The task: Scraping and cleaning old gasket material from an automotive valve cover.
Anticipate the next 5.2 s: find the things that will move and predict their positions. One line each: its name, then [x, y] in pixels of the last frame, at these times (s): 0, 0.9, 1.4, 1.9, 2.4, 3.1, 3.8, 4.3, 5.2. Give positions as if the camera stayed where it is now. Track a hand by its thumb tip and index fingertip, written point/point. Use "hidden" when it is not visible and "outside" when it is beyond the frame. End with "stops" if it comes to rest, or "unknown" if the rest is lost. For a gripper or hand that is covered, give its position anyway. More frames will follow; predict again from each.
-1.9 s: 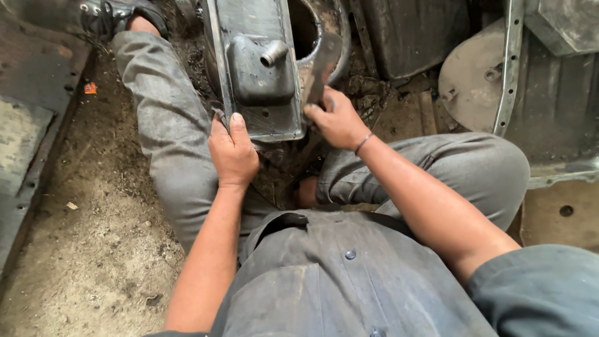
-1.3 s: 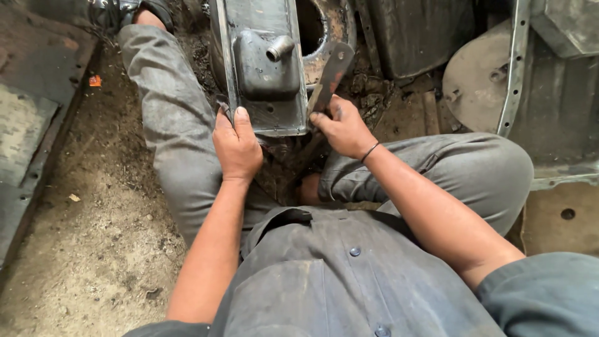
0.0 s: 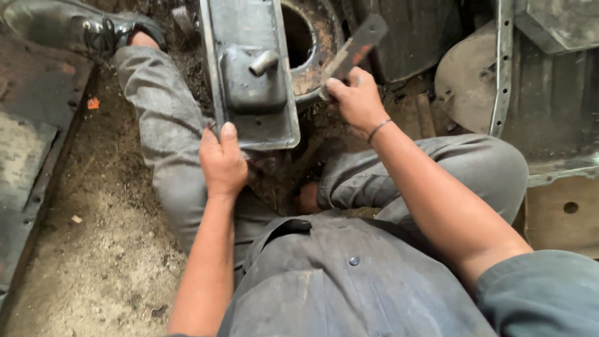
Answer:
long grey metal valve cover: [248, 51] [247, 43] [246, 43] [249, 18] [257, 42] [255, 72] [250, 78] stops
flat steel scraper blade: [355, 51] [309, 29] [305, 52] [307, 61] outside outside [322, 1] outside outside
dirty grey rag: [265, 167] [258, 163] [258, 164] [258, 166] [241, 209] [218, 225] [218, 229] [223, 232] [218, 228]
left hand: [228, 126]/[230, 130] [225, 125]/[226, 130] [224, 125]/[227, 128] [227, 127]/[228, 129] [216, 172]/[220, 175] [185, 181]/[192, 179] [181, 182]/[190, 185] [182, 183]/[188, 180] [180, 181]/[188, 185]
right hand: [329, 79]/[327, 79] [293, 73]/[292, 67] [292, 89]/[293, 83] [297, 94]/[296, 97] [305, 7]/[302, 7] [310, 20]/[310, 16] [311, 36]/[310, 33] [309, 13]/[308, 11] [300, 25]/[301, 23]

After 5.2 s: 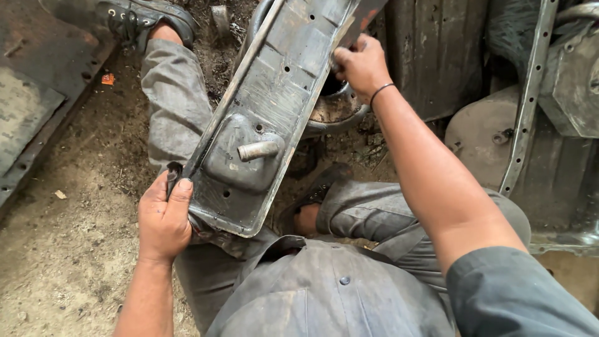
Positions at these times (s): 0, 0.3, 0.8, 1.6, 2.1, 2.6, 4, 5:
flat steel scraper blade: [357, 23] [355, 29] [356, 37] [371, 43] [359, 40] [354, 44] [341, 68] [330, 87]
right hand: [335, 53]/[336, 51] [332, 59]/[331, 57] [329, 69]/[329, 67] [339, 70]/[339, 68] [326, 76]/[325, 74] [322, 82]/[321, 79] [318, 96]/[316, 93] [309, 112]/[308, 111]

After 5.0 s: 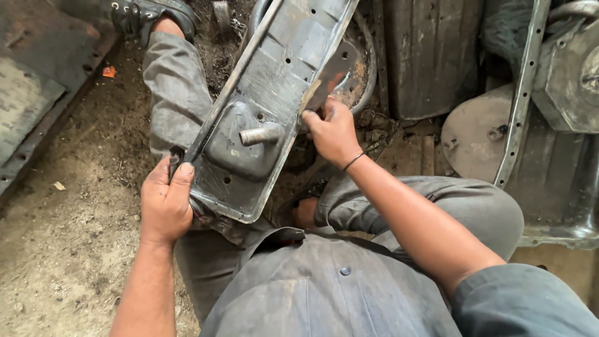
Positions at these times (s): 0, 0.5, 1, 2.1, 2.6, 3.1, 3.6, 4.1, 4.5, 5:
long grey metal valve cover: [277, 84] [278, 83] [278, 82] [334, 30] [334, 30] [334, 30] [277, 57] [275, 74] [273, 74] [265, 63]
flat steel scraper blade: [328, 82] [325, 83] [321, 95] [433, 77] outside outside outside outside outside outside
dirty grey rag: [217, 227] [217, 225] [216, 225] [184, 191] outside outside [158, 184] [157, 192] [156, 205] [160, 190]
left hand: [186, 165]/[193, 170] [189, 164]/[194, 170] [188, 162]/[195, 166] [117, 155]/[129, 149] unknown
right hand: [307, 107]/[305, 106] [305, 115]/[308, 116] [303, 124]/[304, 120] [397, 94]/[392, 94] outside outside outside outside outside outside

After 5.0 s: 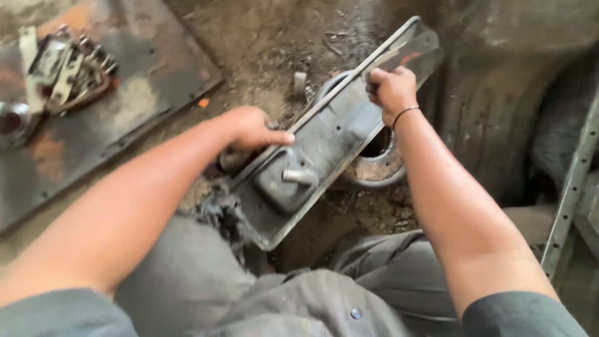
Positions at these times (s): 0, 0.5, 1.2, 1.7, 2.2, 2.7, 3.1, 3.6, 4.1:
long grey metal valve cover: [329, 131] [326, 134] [335, 151] [330, 165] [305, 165] stops
flat steel scraper blade: [404, 54] [429, 59] [386, 90] [403, 77] [390, 80] [379, 75] [369, 75] [374, 76] [371, 79]
dirty grey rag: [221, 208] [224, 173] [226, 222] [221, 243] hidden hidden hidden hidden hidden
left hand: [287, 143]/[257, 135] [262, 102]/[230, 110] [288, 168]/[268, 165] [282, 224]/[273, 195] [235, 206]/[241, 197] [234, 223]/[238, 205] [233, 224]/[237, 204] [235, 222]/[239, 203] [237, 221]/[240, 199]
right hand: [365, 76]/[368, 77] [394, 83]/[394, 80] [354, 114]/[357, 113] [371, 91]/[376, 92] [356, 98]/[362, 100] [348, 94]/[350, 95] [344, 97]/[346, 99] [343, 97]/[345, 99] [340, 100]/[340, 103]

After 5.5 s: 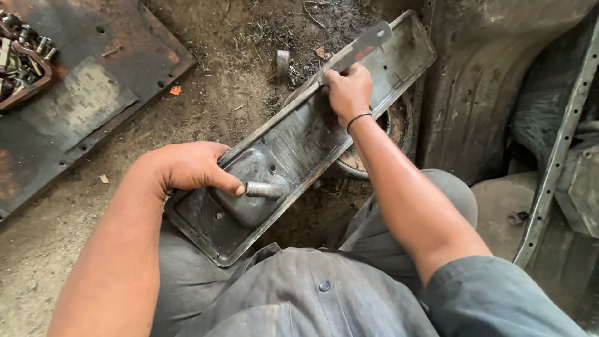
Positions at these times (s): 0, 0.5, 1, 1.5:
flat steel scraper blade: [356, 51] [319, 57] [394, 31] [391, 34]
left hand: [234, 192]/[228, 156] [241, 192]/[236, 168] [242, 193]/[238, 176] [240, 197]/[235, 172]
right hand: [321, 75]/[320, 75] [302, 88]/[303, 84] [365, 44]/[368, 45] [363, 51]/[369, 54]

